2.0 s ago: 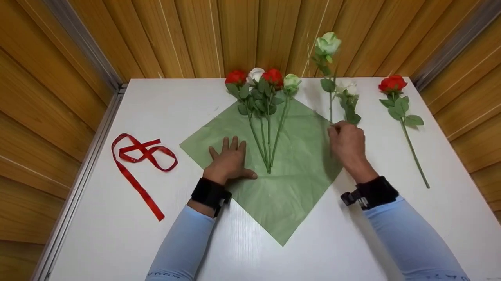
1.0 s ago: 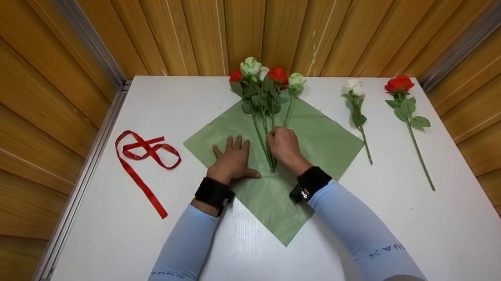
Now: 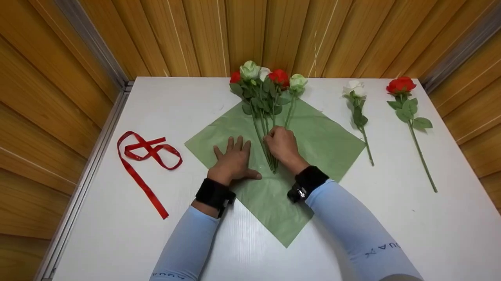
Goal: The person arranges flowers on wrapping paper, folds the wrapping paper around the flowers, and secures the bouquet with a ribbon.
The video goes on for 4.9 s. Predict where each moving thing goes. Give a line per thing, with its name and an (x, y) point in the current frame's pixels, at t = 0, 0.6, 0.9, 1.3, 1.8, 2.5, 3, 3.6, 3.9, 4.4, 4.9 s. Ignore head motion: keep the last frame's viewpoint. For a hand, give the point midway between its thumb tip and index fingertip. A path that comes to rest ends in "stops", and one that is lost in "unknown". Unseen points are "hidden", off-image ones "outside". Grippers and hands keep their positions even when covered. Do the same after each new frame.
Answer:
red rose: (410, 123) (410, 123) (410, 123) (410, 123) (410, 123) (411, 124) (412, 119) (358, 90) (309, 96) (286, 107) (284, 108)
right hand: (270, 141) (281, 139) (310, 139) (352, 136) (391, 144) (427, 165) (422, 162) (348, 133) (303, 137) (280, 144) (284, 146)

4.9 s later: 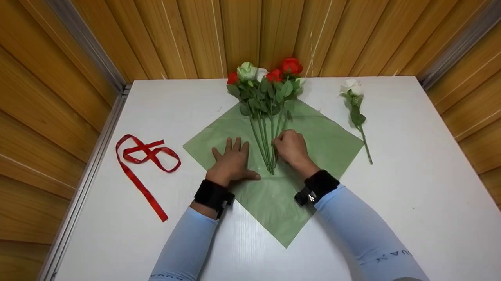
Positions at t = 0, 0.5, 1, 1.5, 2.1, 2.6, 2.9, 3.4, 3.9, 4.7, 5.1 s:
white rose: (358, 118) (358, 118) (358, 118) (358, 118) (358, 118) (360, 113) (351, 92) (290, 91) (269, 103) stops
right hand: (282, 146) (299, 142) (356, 138) (367, 138) (369, 146) (377, 145) (360, 129) (295, 123) (277, 132) (277, 132) (291, 139)

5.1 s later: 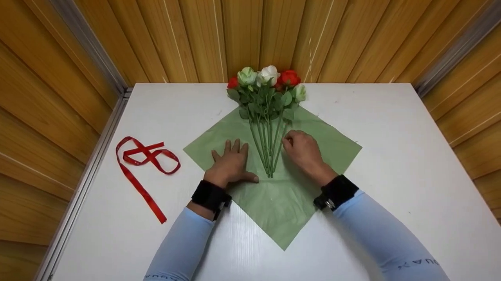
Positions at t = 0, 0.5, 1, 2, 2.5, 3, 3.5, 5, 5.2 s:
green and cream wrapping paper: (273, 163) (273, 163) (273, 163) (274, 162) (273, 153) stops
left hand: (257, 163) (247, 196) (246, 198) (251, 198) (241, 183) (238, 175) (245, 172) (272, 195) (273, 196)
right hand: (289, 143) (314, 190) (323, 193) (319, 188) (323, 170) (322, 170) (321, 177) (342, 184) (302, 186)

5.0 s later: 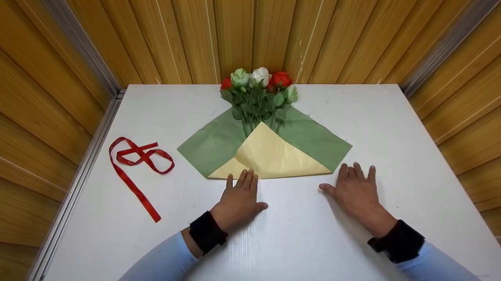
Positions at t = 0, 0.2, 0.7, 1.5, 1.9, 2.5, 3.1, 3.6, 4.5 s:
left hand: (265, 193) (265, 193) (233, 196) (247, 189) (245, 191) (224, 196) (191, 144) (207, 127) (236, 161)
right hand: (333, 181) (294, 183) (279, 190) (252, 175) (254, 181) unknown

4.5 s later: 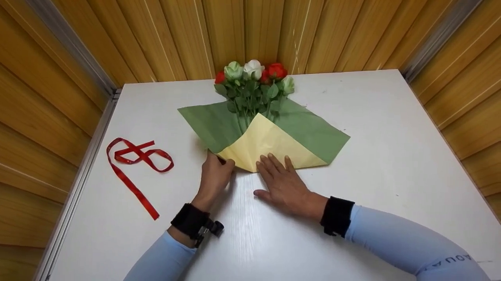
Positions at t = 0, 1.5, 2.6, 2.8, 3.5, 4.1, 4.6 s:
green and cream wrapping paper: (263, 139) (279, 131) stops
left hand: (231, 156) (285, 153) (270, 170) (270, 173) (265, 177) (262, 172) (259, 172)
right hand: (260, 180) (261, 190) (279, 182) (272, 177) (291, 158) (264, 176) (264, 185)

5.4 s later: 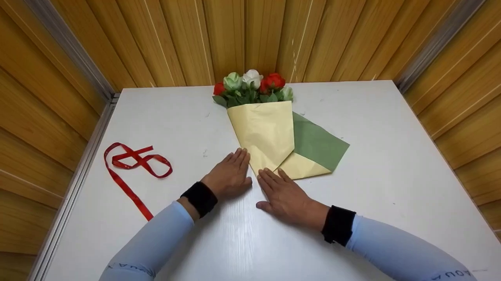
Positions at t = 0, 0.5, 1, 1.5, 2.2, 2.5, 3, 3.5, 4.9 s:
left hand: (253, 168) (251, 164) (245, 153) (250, 157) (239, 140) (238, 143) (228, 131) (242, 153) (241, 160)

